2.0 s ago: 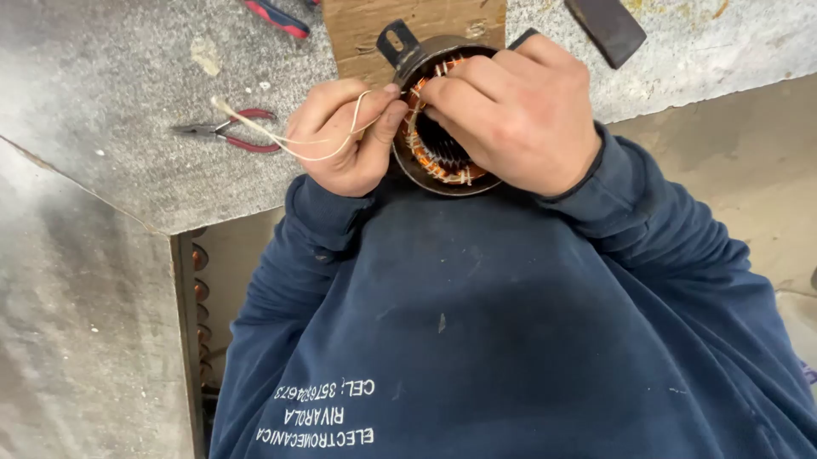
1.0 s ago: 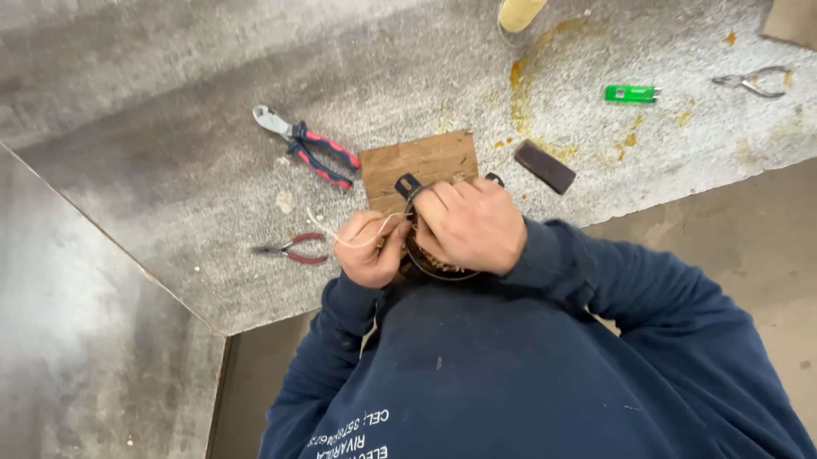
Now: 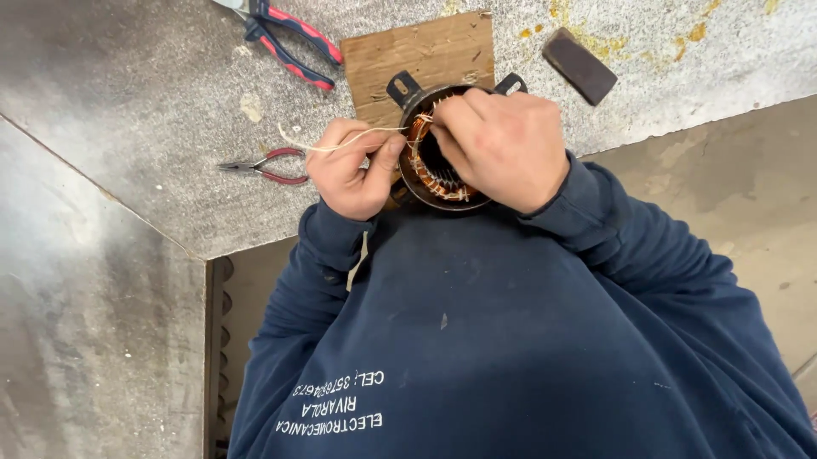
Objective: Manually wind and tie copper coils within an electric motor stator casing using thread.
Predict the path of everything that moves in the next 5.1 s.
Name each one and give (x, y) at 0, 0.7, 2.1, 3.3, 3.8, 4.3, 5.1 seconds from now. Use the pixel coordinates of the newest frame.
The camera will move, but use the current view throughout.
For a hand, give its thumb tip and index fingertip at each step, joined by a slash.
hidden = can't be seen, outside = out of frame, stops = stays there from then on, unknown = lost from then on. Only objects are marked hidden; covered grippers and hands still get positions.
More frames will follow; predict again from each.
motor stator with copper coils: (453, 147) (456, 149) (450, 147) (444, 144) (438, 145) (408, 141) (370, 151)
white lacing thread: (357, 135) (362, 131) (358, 126) (424, 158) (420, 169) (393, 169) (374, 156)
left hand: (399, 138)/(392, 132) (398, 136)/(390, 134) (393, 137)/(382, 138) (392, 135)/(371, 140) (383, 121)/(366, 128) (357, 101)/(345, 106) (387, 204)/(380, 208)
right hand: (432, 130)/(451, 121) (431, 140)/(443, 133) (416, 156)/(433, 133) (455, 221)/(472, 190) (467, 241)/(466, 217) (446, 246)/(414, 207) (430, 208)/(374, 160)

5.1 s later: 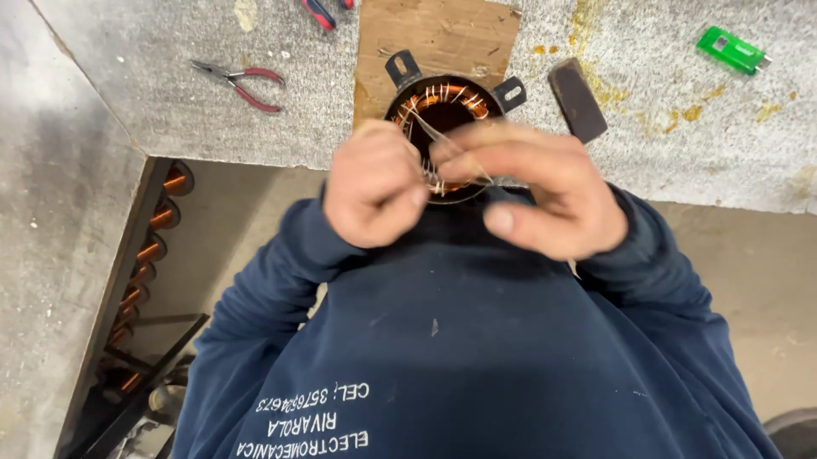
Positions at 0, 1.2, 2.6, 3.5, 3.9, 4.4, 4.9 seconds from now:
motor stator with copper coils: (444, 134) (464, 130) (472, 137) (477, 140) (481, 136) (480, 132) (484, 128)
white lacing thread: (434, 138) (452, 142) (408, 124) (424, 120) (447, 118) (458, 123) (453, 153)
left hand: (424, 191)/(414, 193) (432, 194)/(407, 199) (441, 123)/(448, 89) (444, 117)/(448, 102) (445, 142)/(419, 82) (463, 185)/(481, 147) (473, 196)/(459, 174)
right hand: (487, 211)/(449, 146) (439, 189)/(458, 188) (438, 182)/(463, 180) (454, 191)/(482, 196) (458, 188)/(492, 198) (460, 190)/(489, 194) (463, 198)/(497, 205)

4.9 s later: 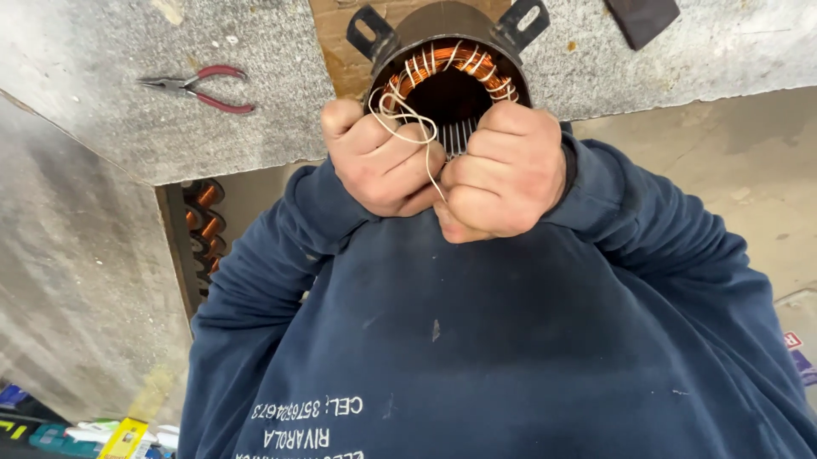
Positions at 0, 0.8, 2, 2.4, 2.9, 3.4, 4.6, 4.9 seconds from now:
motor stator with copper coils: (447, 87) hidden (444, 104) (454, 106) (457, 108) (455, 108) (447, 103) (436, 99)
white lacing thread: (415, 128) (340, 35) (362, 61) (414, 93) (430, 106) (434, 110) (447, 142) (444, 135)
left hand: (455, 171)/(431, 149) (413, 100)/(392, 76) (397, 82)/(376, 88) (396, 82)/(380, 84) (394, 77)/(379, 80) (388, 76)/(373, 80) (384, 62)/(365, 74) (394, 109)/(387, 97)
right hand: (433, 187)/(476, 190) (352, 115)/(394, 111) (467, 98)/(461, 84) (446, 114)/(457, 110) (466, 147)/(478, 136) (491, 164)/(505, 159) (538, 235)/(523, 219) (518, 226)/(497, 199)

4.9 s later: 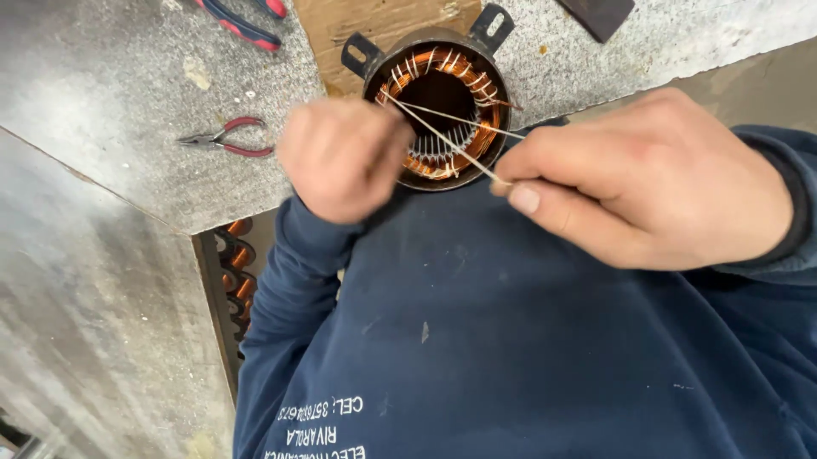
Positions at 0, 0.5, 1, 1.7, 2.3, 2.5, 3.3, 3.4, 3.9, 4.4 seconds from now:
motor stator with copper coils: (437, 110) (437, 110) (446, 99) (446, 93) (450, 89) (451, 82) (461, 96) (466, 101) (405, 66) (399, 96)
white lacing thread: (447, 138) (381, 193) (381, 183) (364, 202) (381, 222) (403, 226) (330, 188) (381, 183) (378, 80) (418, 102)
left hand: (402, 125)/(392, 114) (420, 218)/(391, 225) (413, 243)/(361, 239) (394, 238)/(351, 232) (400, 268)/(358, 253) (416, 281)/(371, 263) (376, 210)/(388, 195) (375, 185)/(373, 154) (415, 177)/(383, 112) (392, 134)/(375, 111)
right hand: (528, 207)/(504, 186) (436, 202)/(397, 173) (438, 201)/(423, 186) (419, 193)/(454, 188) (411, 215)/(429, 192) (423, 219)/(425, 193) (433, 197)/(464, 186) (435, 196)/(464, 188) (401, 166)/(434, 154) (414, 172)/(424, 169)

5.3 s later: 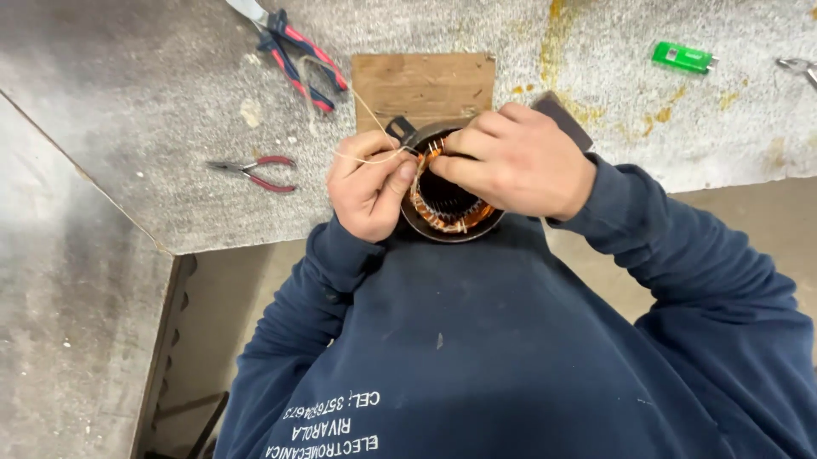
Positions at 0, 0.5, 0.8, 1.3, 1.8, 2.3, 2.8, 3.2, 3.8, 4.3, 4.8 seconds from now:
motor stator with copper coils: (452, 179) (449, 179) (444, 176) (443, 169) (444, 171) (448, 166) (425, 174) (410, 184) (406, 180) (407, 174) (399, 171)
white lacing thread: (370, 134) (384, 140) (357, 99) (375, 123) (433, 154) (441, 161) (438, 177) (413, 188) (406, 185) (413, 203) (397, 211)
left hand: (410, 165)/(408, 155) (401, 156)/(396, 148) (397, 150)/(397, 143) (396, 148)/(393, 142) (398, 148)/(394, 140) (399, 141)/(397, 132) (382, 146)/(377, 142) (371, 137)/(359, 143) (378, 140)/(363, 140) (381, 162)/(370, 130) (371, 152)/(366, 131)
right hand: (459, 174)/(442, 161) (433, 138)/(434, 121) (441, 165)/(419, 135) (465, 147)/(487, 129) (455, 169)/(467, 161) (459, 197)/(478, 191) (480, 245)/(469, 214) (469, 280)/(420, 236) (459, 294)/(410, 235) (493, 325)/(438, 276) (444, 313)/(405, 286)

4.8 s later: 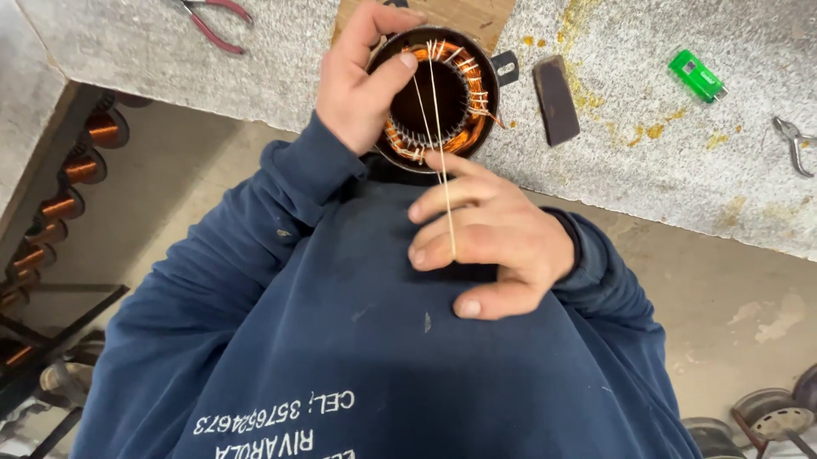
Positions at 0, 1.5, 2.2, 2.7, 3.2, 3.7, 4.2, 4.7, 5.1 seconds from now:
motor stator with copper coils: (429, 98) (468, 104) (510, 125) (508, 132) (451, 107) (449, 98) (413, 89) stops
white lacing thread: (442, 159) (475, 162) (462, 225) (459, 221) (464, 179) (493, 181) (490, 196) (486, 196) (485, 189)
dark flat rectangular block: (555, 101) (555, 101) (555, 101) (555, 101) (555, 101) (628, 67) (479, 79) hidden hidden
left hand: (406, 57)/(410, 25) (482, 204)/(483, 180) (507, 255)/(466, 237) (500, 265)/(466, 247) (499, 241)/(456, 236) (497, 234)/(457, 222) (486, 240)/(461, 237) (476, 243)/(455, 237) (473, 242)/(452, 234)
right hand: (453, 300)/(419, 255) (476, 259)/(455, 229) (470, 204)/(476, 170) (474, 209)/(490, 189) (580, 110)/(601, 84) (628, 62)/(623, 62) (458, 93)/(452, 90) (461, 72)/(466, 72) (425, 87)/(457, 41)

